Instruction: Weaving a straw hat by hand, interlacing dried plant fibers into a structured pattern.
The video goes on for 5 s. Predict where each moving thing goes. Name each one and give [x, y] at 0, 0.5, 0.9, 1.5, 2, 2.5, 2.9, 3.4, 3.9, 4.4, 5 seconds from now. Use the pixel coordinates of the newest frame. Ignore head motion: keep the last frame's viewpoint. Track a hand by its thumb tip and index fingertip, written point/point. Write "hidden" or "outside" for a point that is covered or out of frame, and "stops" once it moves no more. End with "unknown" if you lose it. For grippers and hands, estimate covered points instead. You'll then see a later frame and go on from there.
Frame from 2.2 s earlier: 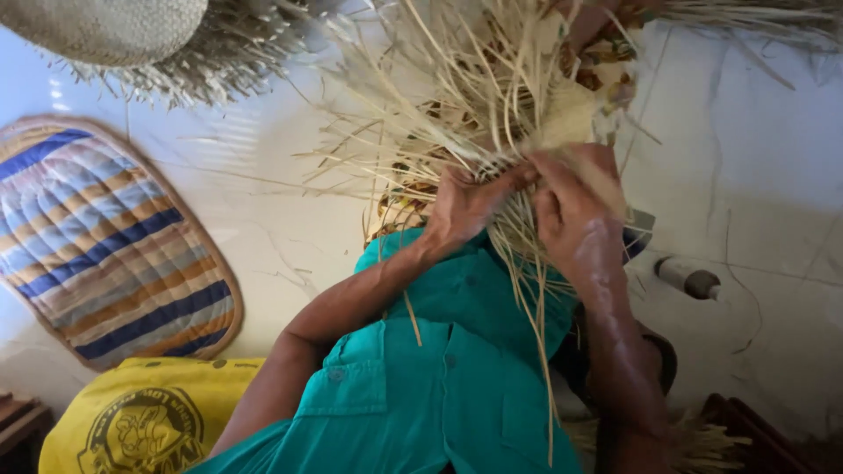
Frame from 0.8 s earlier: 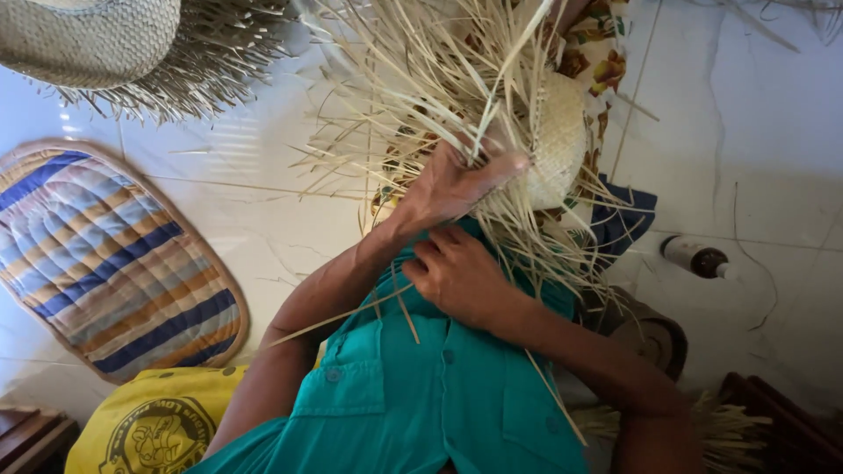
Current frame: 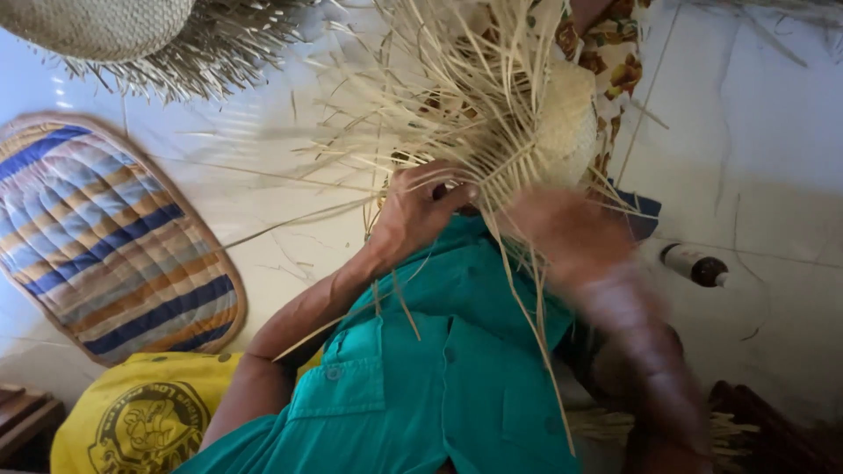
partly woven straw hat with loose strands: [522, 134] [523, 121] [525, 121] [531, 114] [532, 115] [529, 119] [531, 114] [527, 121] [523, 122] stops
left hand: [474, 193]/[475, 187] [479, 188]/[472, 191] [485, 188]/[482, 186] [491, 189]/[493, 178] [490, 182]/[486, 177] [494, 168]/[491, 183] [497, 171]/[493, 170] [505, 168]/[499, 174] [506, 172]/[506, 175] [502, 169]/[505, 169] [503, 168]/[504, 166]
right hand: [515, 230]/[504, 229] [530, 164]/[506, 159] [500, 175]/[493, 174] [500, 167]/[497, 155] [497, 158]/[502, 162] [513, 176]/[510, 179] [489, 152]/[501, 151] [511, 168]/[504, 172] [526, 171]/[506, 171] [508, 166]/[513, 175] [515, 176]/[510, 174]

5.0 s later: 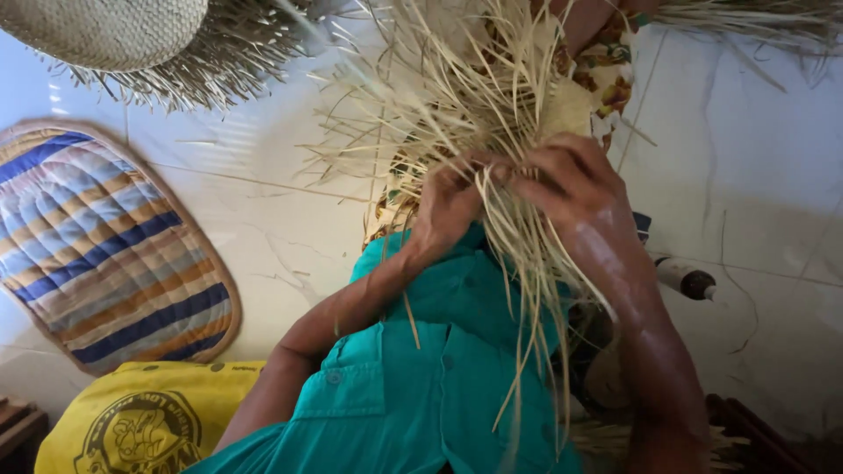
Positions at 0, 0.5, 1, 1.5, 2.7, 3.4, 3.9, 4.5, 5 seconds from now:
partly woven straw hat with loose strands: [520, 129] [525, 130] [523, 132] [520, 133] [515, 136] [520, 141] [524, 150] [507, 123] [528, 111]
left hand: [504, 174]/[505, 172] [510, 183]/[509, 165] [513, 188]/[514, 167] [515, 183]/[516, 168] [514, 182]/[517, 170] [514, 167]/[517, 166] [440, 81]/[445, 86] [462, 123]/[493, 108] [549, 125]/[542, 101]
right hand: [517, 181]/[512, 179] [525, 162]/[517, 162] [520, 163]/[508, 162] [529, 167]/[518, 158] [520, 164]/[521, 157] [536, 184]/[534, 174] [533, 252]/[536, 260] [585, 240]/[550, 243] [567, 228]/[557, 235]

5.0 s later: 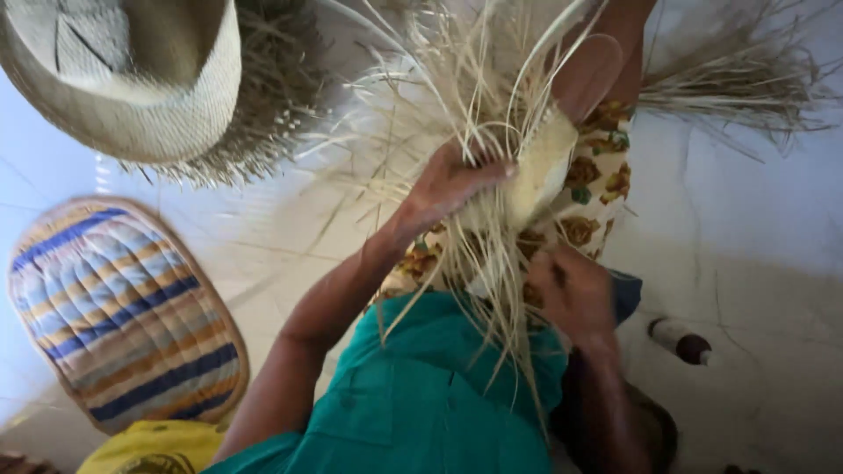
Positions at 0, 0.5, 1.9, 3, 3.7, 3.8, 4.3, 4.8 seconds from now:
partly woven straw hat with loose strands: [501, 165] [494, 161] [496, 161] [513, 161] [513, 156] [508, 159] [506, 147] [517, 153]
left hand: [518, 174]/[512, 158] [519, 192]/[512, 176] [550, 171]/[500, 189] [515, 159]/[503, 176] [398, 161]/[408, 196] [397, 191]/[412, 227] [508, 277]/[521, 267] [518, 163]/[509, 163]
right hand: [539, 262]/[531, 270] [537, 180]/[518, 157] [534, 169]/[530, 162] [547, 183]/[539, 161] [536, 174]/[531, 145] [533, 175]/[526, 144] [526, 169]/[520, 138] [506, 189]/[541, 171]

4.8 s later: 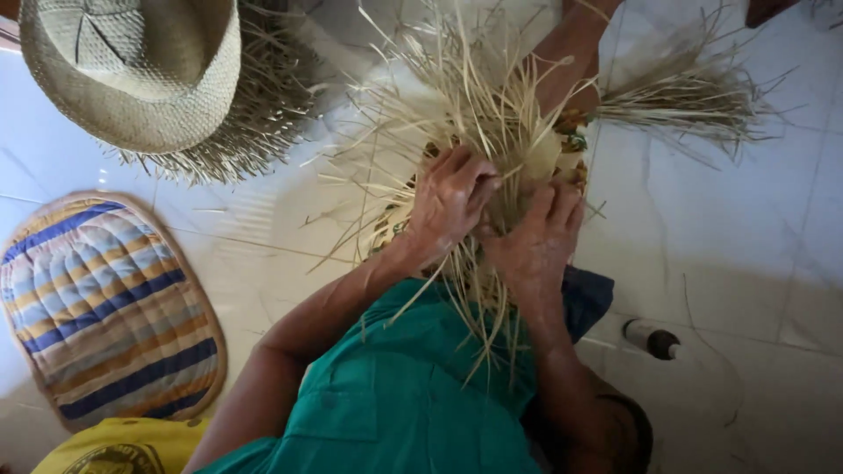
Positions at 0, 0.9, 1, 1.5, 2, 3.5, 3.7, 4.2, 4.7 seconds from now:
partly woven straw hat with loose strands: [501, 165] [494, 167] [493, 167] [493, 167] [489, 164] stops
left hand: [501, 174]/[493, 174] [453, 199]/[454, 209] [452, 196]/[449, 212] [457, 197]/[456, 196] [455, 198]/[459, 193] [461, 211]/[465, 208] [454, 201]/[459, 200] [462, 207]/[466, 202] [455, 197]/[462, 199]
right hand: [491, 199]/[524, 181] [513, 202]/[524, 195] [512, 210]/[525, 197] [523, 205]/[521, 176] [515, 188]/[494, 173] [461, 195]/[462, 182] [469, 227]/[465, 204] [467, 193]/[467, 186] [474, 209]/[475, 205]

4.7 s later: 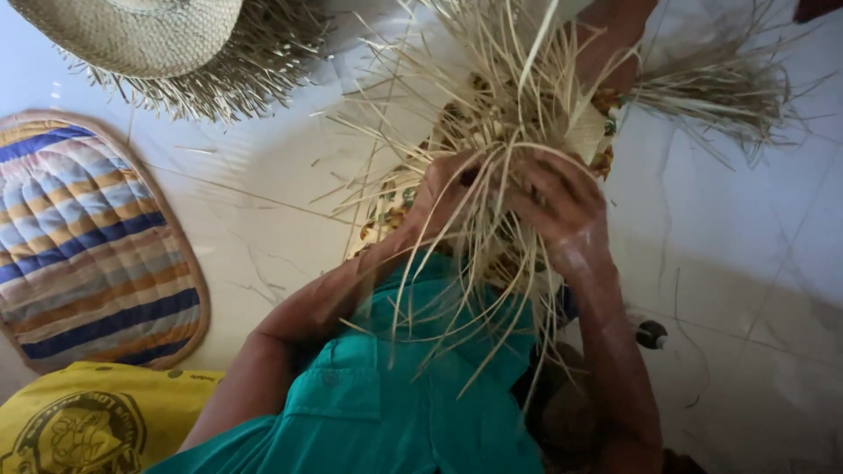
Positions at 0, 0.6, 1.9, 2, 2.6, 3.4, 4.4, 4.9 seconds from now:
partly woven straw hat with loose strands: [531, 145] [532, 145] [535, 146] [533, 142] [535, 144] [539, 155] [540, 160] [541, 163]
left hand: [492, 176]/[497, 179] [498, 174]/[502, 167] [512, 172]/[514, 181] [508, 169]/[509, 177] [525, 190]/[509, 190] [512, 197]/[504, 188] [516, 201]/[524, 183] [524, 209]/[529, 192]
right hand: [509, 192]/[512, 188] [530, 182]/[539, 152] [550, 159]/[545, 139] [544, 167]/[546, 141] [530, 160]/[540, 133] [542, 181]/[555, 150] [545, 189]/[567, 164] [547, 218]/[555, 183]

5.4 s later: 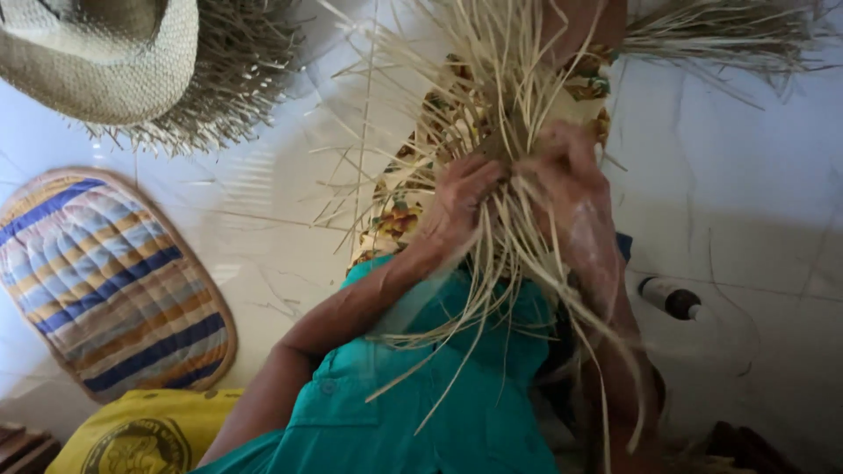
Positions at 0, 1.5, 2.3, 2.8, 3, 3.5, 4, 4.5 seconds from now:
left hand: [506, 194]/[509, 180] [510, 188]/[511, 176] [517, 185]/[514, 169] [441, 67]/[450, 81] [517, 162]/[506, 146] [515, 190]/[512, 162] [514, 177]/[510, 179] [485, 153]/[484, 165]
right hand: [520, 180]/[523, 155] [525, 161]/[530, 154] [508, 229]/[504, 197] [494, 286]/[483, 281] [503, 269]/[474, 271] [538, 242]/[534, 200] [528, 189]/[548, 160] [491, 217]/[545, 177]

